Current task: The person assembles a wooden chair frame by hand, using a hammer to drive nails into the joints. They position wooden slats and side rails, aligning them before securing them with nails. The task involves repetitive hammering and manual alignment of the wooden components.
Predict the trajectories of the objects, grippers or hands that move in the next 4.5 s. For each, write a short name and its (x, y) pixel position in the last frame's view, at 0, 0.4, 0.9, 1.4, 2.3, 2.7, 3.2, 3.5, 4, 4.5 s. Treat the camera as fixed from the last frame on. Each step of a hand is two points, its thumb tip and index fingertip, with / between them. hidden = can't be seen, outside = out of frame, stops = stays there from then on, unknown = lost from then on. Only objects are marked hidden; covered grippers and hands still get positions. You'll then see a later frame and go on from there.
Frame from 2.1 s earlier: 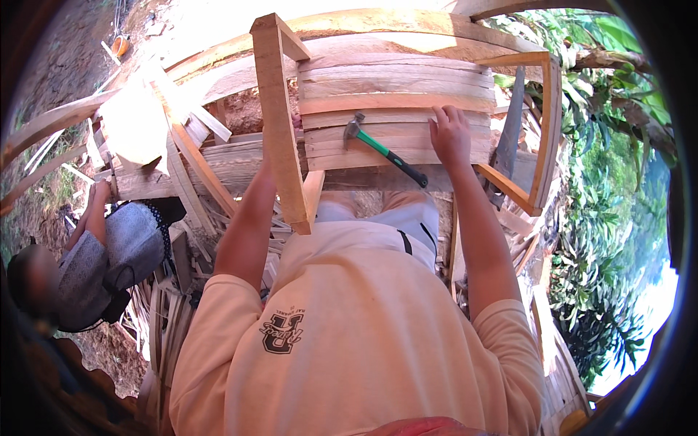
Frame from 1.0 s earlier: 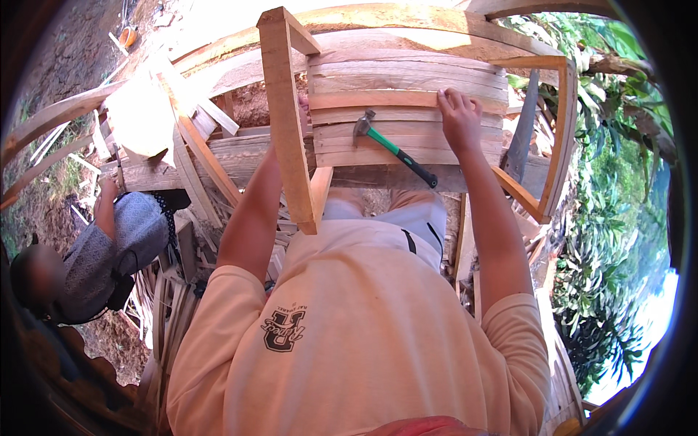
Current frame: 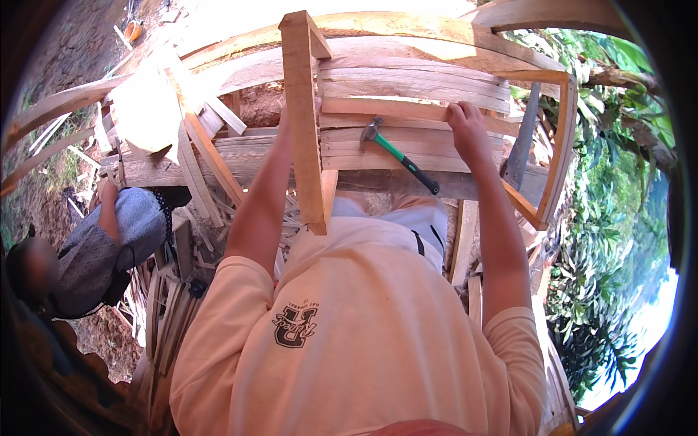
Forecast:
left hand: (318, 102)/(315, 104) (326, 104)/(313, 95) (326, 105)/(315, 100) (323, 88)/(317, 87) (315, 103)/(312, 98) (324, 101)/(311, 107) (322, 103)/(307, 116) (324, 103)/(311, 115) (322, 85)/(311, 90) (328, 73)/(317, 87)
right hand: (454, 119)/(451, 107) (448, 111)/(446, 102) (450, 112)/(446, 103) (492, 105)/(508, 107) (495, 111)/(503, 111) (492, 116)/(503, 115) (491, 116)/(499, 120) (491, 116)/(499, 120) (499, 101)/(509, 108) (495, 92)/(506, 98)

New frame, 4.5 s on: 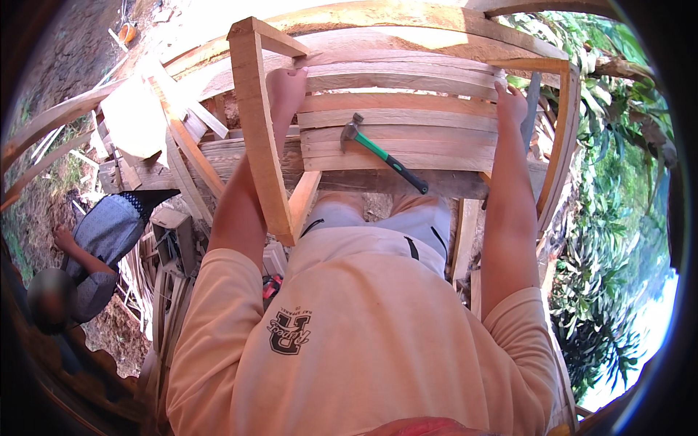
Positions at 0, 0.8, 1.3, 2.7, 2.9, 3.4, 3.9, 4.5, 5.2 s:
pale wood-grained slat: (400, 68) (399, 62) (399, 62) (400, 62) (399, 63) (400, 79) (399, 87) stops
pale pinkish wooden slat: (400, 56) (400, 56) (400, 56) (399, 54) (398, 56) (400, 68) (399, 75) (398, 68) (393, 70)
left hand: (308, 70)/(299, 84) (298, 82)/(290, 81) (305, 91)/(297, 96) (293, 67)/(286, 71) (301, 59)/(292, 59) (300, 75)/(294, 79) (295, 78)/(291, 80) stops
right hand: (494, 84)/(506, 90) (491, 94)/(504, 96) (491, 102)/(502, 101) (502, 75)/(508, 83) (497, 72)/(504, 76) (509, 89)/(519, 90) (497, 91)/(511, 93) (487, 83)/(499, 86) (486, 83)/(501, 86)

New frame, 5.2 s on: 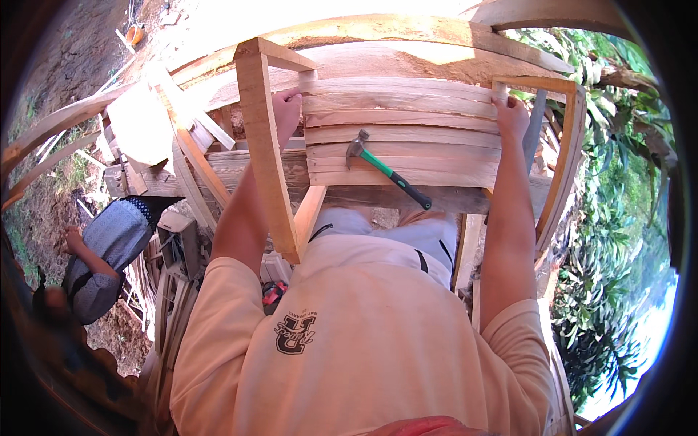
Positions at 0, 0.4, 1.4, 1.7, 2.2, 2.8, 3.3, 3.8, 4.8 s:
narrow pale wooden slat: (401, 117) (401, 117) (390, 122) (387, 115) (378, 77) (381, 72) (382, 70) (380, 57) (422, 60)
left hand: (302, 94)/(299, 90) (301, 96)/(296, 90) (297, 103)/(298, 97) (297, 102)/(298, 97) (301, 88)/(298, 81) (301, 83)/(302, 79) stops
right hand: (492, 98)/(508, 100) (491, 99)/(507, 102) (484, 133)/(480, 119) (486, 133)/(484, 126) (483, 97)/(481, 92) (471, 102)/(470, 87) (472, 103)/(474, 91) (479, 87)/(482, 86) (485, 94)/(493, 87)

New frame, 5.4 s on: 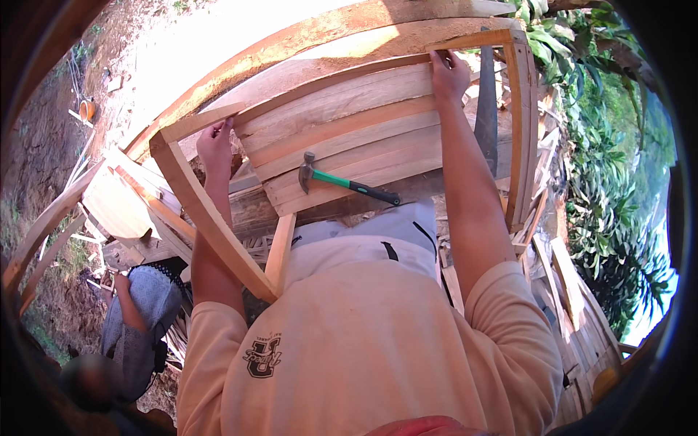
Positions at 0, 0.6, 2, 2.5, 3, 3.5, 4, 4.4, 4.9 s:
left hand: (230, 120)/(229, 125) (231, 120)/(228, 121) (238, 116)/(235, 113) (242, 115)/(236, 115) (242, 116)/(239, 110) (240, 113)/(238, 110) (238, 111)/(238, 108) (238, 111)/(239, 107) (239, 111)/(237, 120)
right hand: (430, 52)/(443, 51) (418, 51)/(448, 53) (422, 48)/(451, 46) (414, 46)/(451, 44) (412, 46)/(453, 43) (411, 57)/(459, 54) (335, 133)/(350, 96) (333, 133)/(349, 95) (344, 82)/(353, 62)

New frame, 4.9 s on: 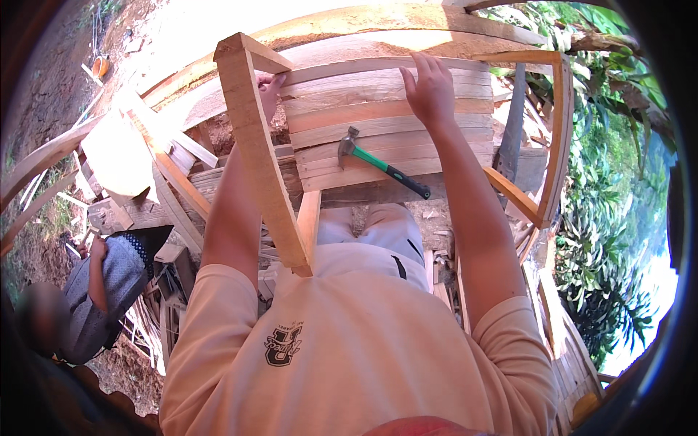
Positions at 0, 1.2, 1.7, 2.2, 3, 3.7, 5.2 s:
left hand: (284, 74)/(277, 85) (292, 89)/(268, 85) (292, 90)/(270, 84) (302, 90)/(276, 84) (291, 87)/(277, 89) (296, 86)/(280, 87) (299, 86)/(280, 87)
right hand: (400, 70)/(411, 54) (475, 68)/(485, 69) (468, 61)/(482, 74) (475, 61)/(489, 72) (479, 62)/(491, 72) (484, 61)/(491, 72) (489, 62)/(495, 70)

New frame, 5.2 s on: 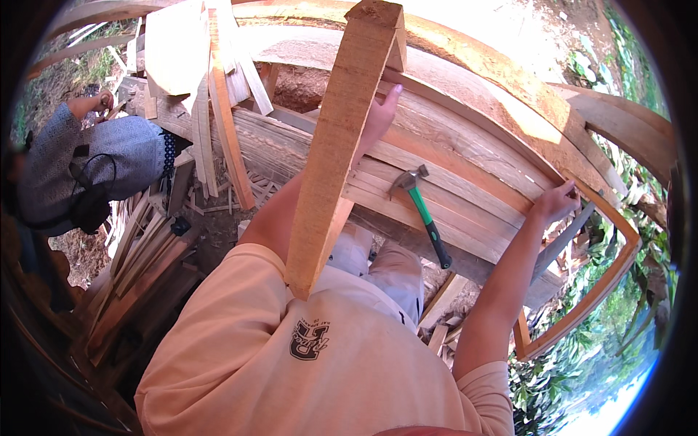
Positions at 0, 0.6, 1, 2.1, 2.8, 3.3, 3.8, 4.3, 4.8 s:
narrow pale wooden slat: (482, 119) (486, 121) (483, 122) (482, 119) (499, 132) (468, 102) (475, 105) (491, 127) (490, 129)
left hand: (397, 89)/(377, 77) (401, 88)/(380, 78) (399, 88)/(377, 78) (406, 92)/(378, 78) (412, 98)/(390, 81) (418, 96)/(393, 79) (417, 96)/(391, 77) (402, 91)/(377, 77) (389, 84)/(365, 73)
right hand: (572, 180)/(571, 189) (571, 174)/(571, 188) (569, 173)/(574, 188) (467, 112)/(469, 95) (417, 105)/(422, 86) (425, 97)/(431, 77) (423, 98)/(428, 79) (514, 171)/(541, 170) (533, 180)/(558, 182)

